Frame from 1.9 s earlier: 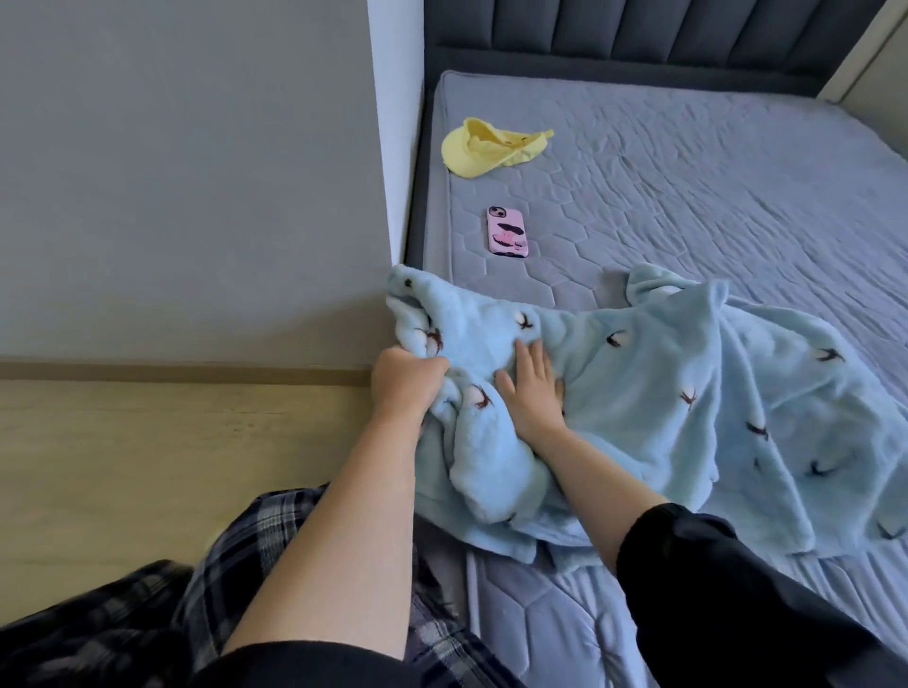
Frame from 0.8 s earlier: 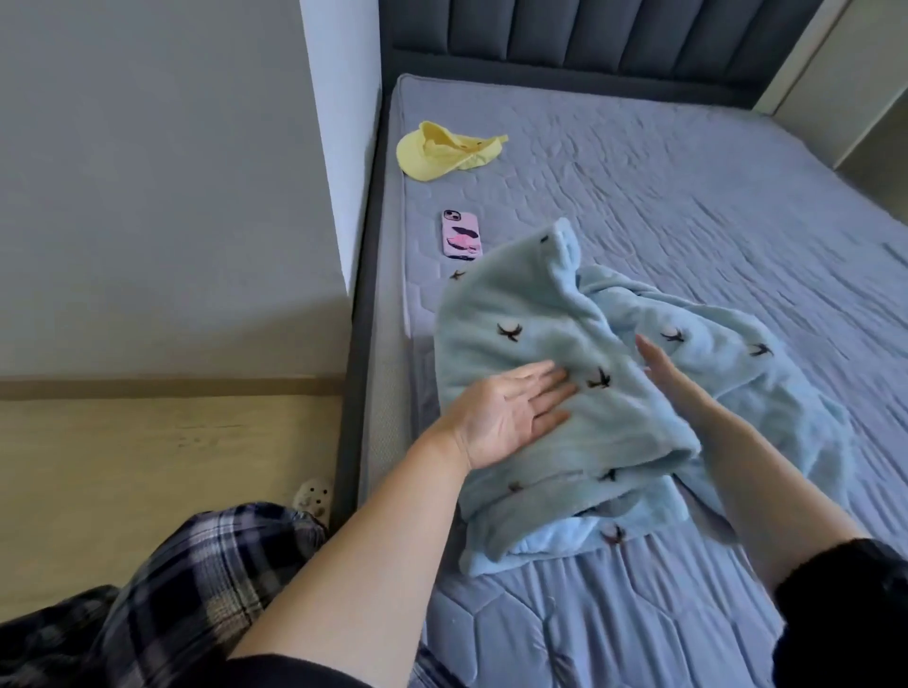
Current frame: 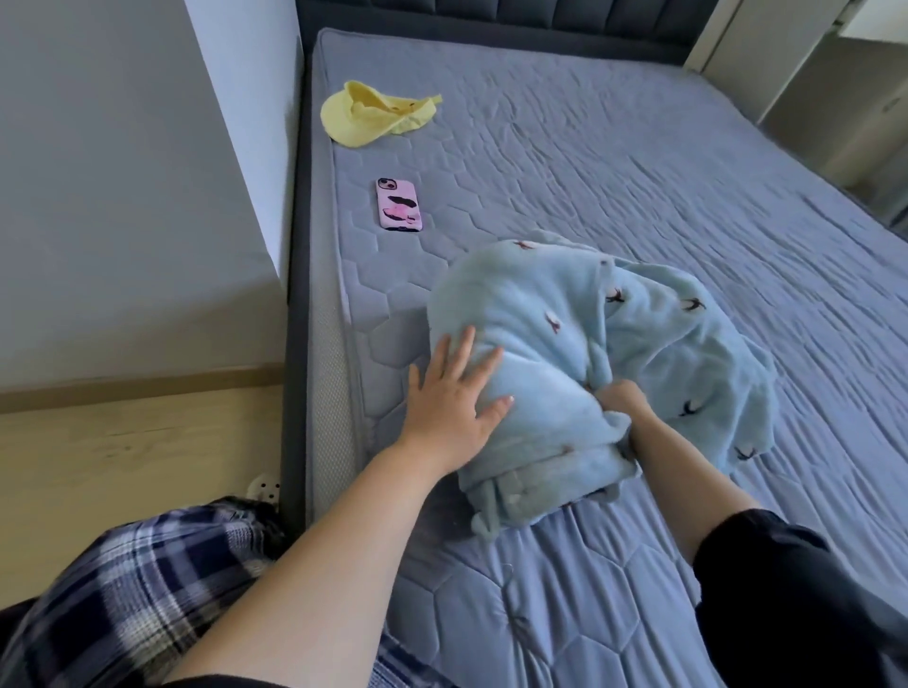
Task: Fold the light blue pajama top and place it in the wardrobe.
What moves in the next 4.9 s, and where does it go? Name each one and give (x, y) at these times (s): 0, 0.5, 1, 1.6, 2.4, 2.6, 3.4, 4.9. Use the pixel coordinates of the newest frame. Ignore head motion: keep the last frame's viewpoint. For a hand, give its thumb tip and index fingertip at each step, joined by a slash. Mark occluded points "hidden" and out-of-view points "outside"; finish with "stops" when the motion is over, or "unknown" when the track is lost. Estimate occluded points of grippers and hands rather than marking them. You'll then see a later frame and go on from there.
light blue pajama top: (528, 380) (478, 375) (422, 401) (408, 402) (407, 408) (409, 408) (392, 389) hidden
left hand: (507, 391)/(499, 339) (437, 360)/(414, 337) (439, 375)/(408, 320) (424, 387)/(374, 330) (412, 455)/(387, 391) (411, 447)/(384, 385) (383, 425)/(357, 366) unknown
right hand: (588, 395)/(597, 401) (537, 399)/(535, 405) (480, 370)/(502, 355) (485, 286)/(485, 268) (399, 299)/(400, 257) (461, 369)/(509, 330) (418, 390)/(421, 384) unknown

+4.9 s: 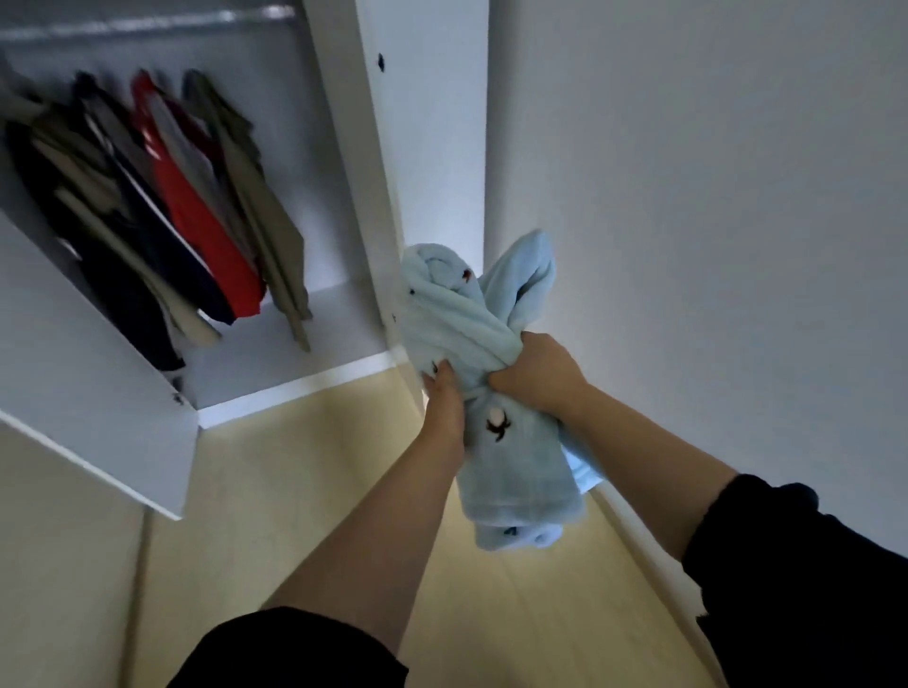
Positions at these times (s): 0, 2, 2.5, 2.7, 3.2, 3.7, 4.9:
light blue pajama top: (490, 390) outside outside outside outside outside outside
left hand: (444, 355)/(447, 362) outside outside outside outside outside outside
right hand: (484, 373)/(500, 365) outside outside outside outside outside outside

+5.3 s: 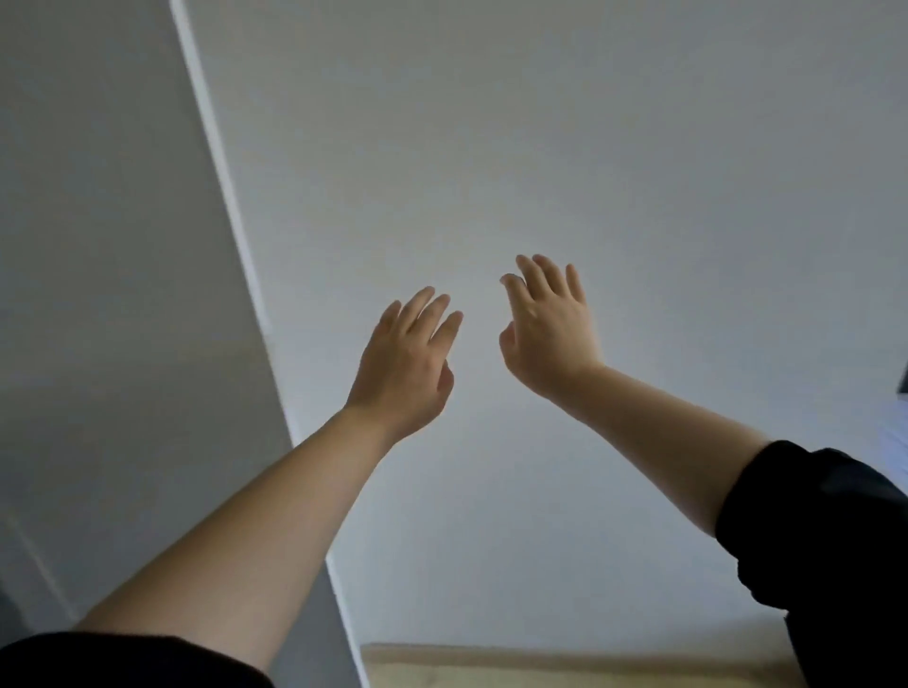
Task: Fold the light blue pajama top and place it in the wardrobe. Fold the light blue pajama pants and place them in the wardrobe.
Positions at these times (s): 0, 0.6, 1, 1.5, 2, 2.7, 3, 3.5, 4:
left hand: (436, 365)/(447, 318) outside outside outside outside outside outside outside outside
right hand: (515, 323)/(512, 281) outside outside outside outside outside outside outside outside

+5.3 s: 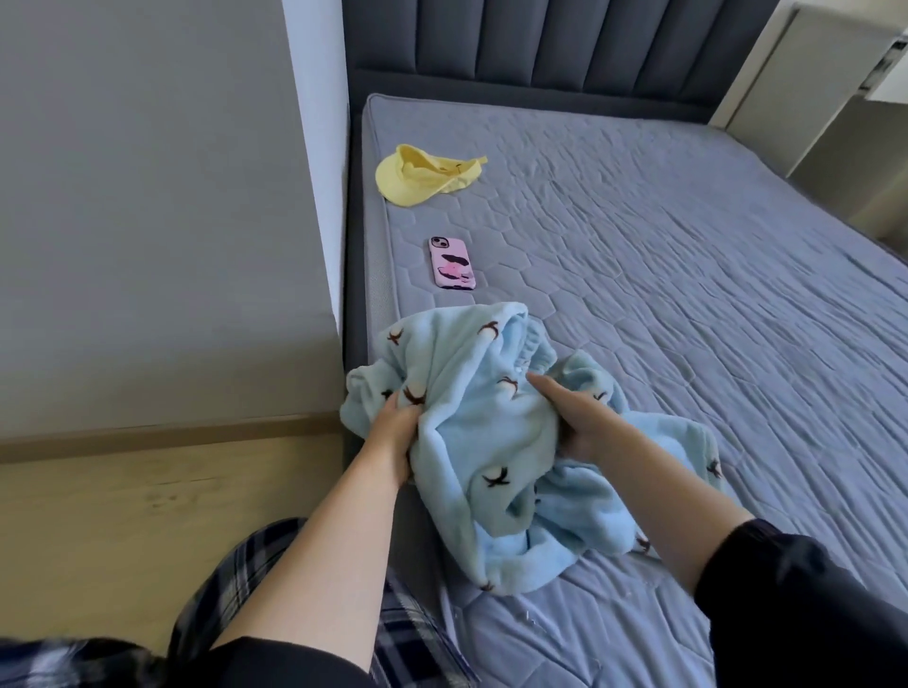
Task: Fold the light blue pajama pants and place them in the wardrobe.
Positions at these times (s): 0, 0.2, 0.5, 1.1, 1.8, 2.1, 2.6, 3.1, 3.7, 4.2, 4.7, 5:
light blue pajama pants: (504, 440) (513, 461) (504, 447) hidden hidden hidden hidden hidden hidden outside hidden hidden
left hand: (431, 393)/(433, 383) (467, 430)/(475, 416) (385, 377)/(351, 369) unknown
right hand: (519, 374)/(511, 399) (521, 337)/(503, 355) (457, 332)/(454, 323) unknown

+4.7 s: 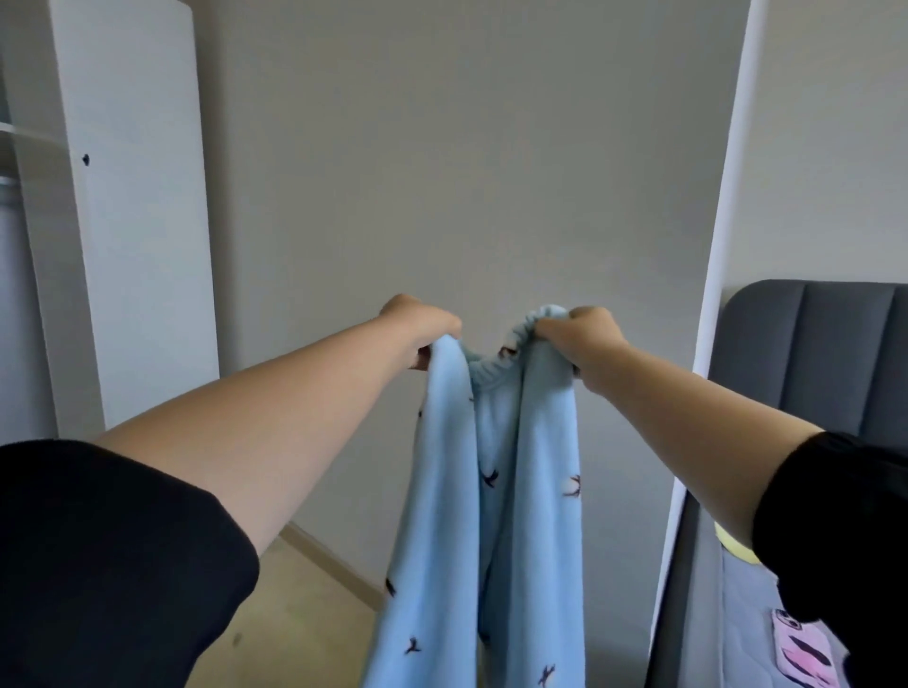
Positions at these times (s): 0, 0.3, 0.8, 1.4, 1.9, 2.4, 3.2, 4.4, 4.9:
light blue pajama pants: (490, 532) (487, 529) (468, 516) (461, 525) (448, 554) (444, 564) (424, 536) (451, 419) (510, 379)
left hand: (452, 338)/(444, 329) (426, 342)/(425, 338) (359, 366)/(363, 338) (345, 345)/(348, 351) (377, 379)/(362, 379) (453, 378)/(442, 386) (394, 375)/(418, 344) (409, 222)/(417, 243) (465, 166)/(455, 196)
right hand: (532, 324)/(545, 332) (570, 328)/(564, 328) (578, 344)/(585, 326) (611, 356)/(597, 355) (544, 392)/(574, 402) (449, 382)/(451, 393) (497, 347)/(497, 355) (513, 258)/(539, 245) (586, 208)/(596, 199)

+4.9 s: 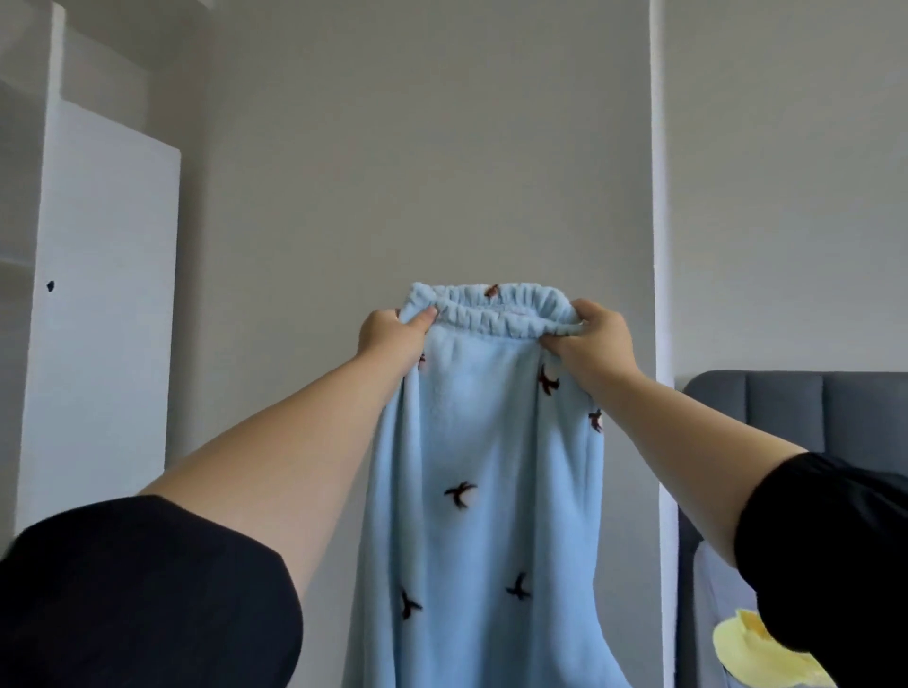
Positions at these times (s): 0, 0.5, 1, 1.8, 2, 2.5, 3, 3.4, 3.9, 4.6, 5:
light blue pajama pants: (485, 511) (709, 266) outside outside outside outside outside outside outside outside outside
left hand: (431, 303)/(423, 330) (641, 16)/(622, 58) outside outside (889, 16)/(888, 23) (854, 491)/(864, 480) outside outside outside outside outside
right hand: (543, 339)/(552, 330) (853, 4)/outside outside outside outside outside outside unknown

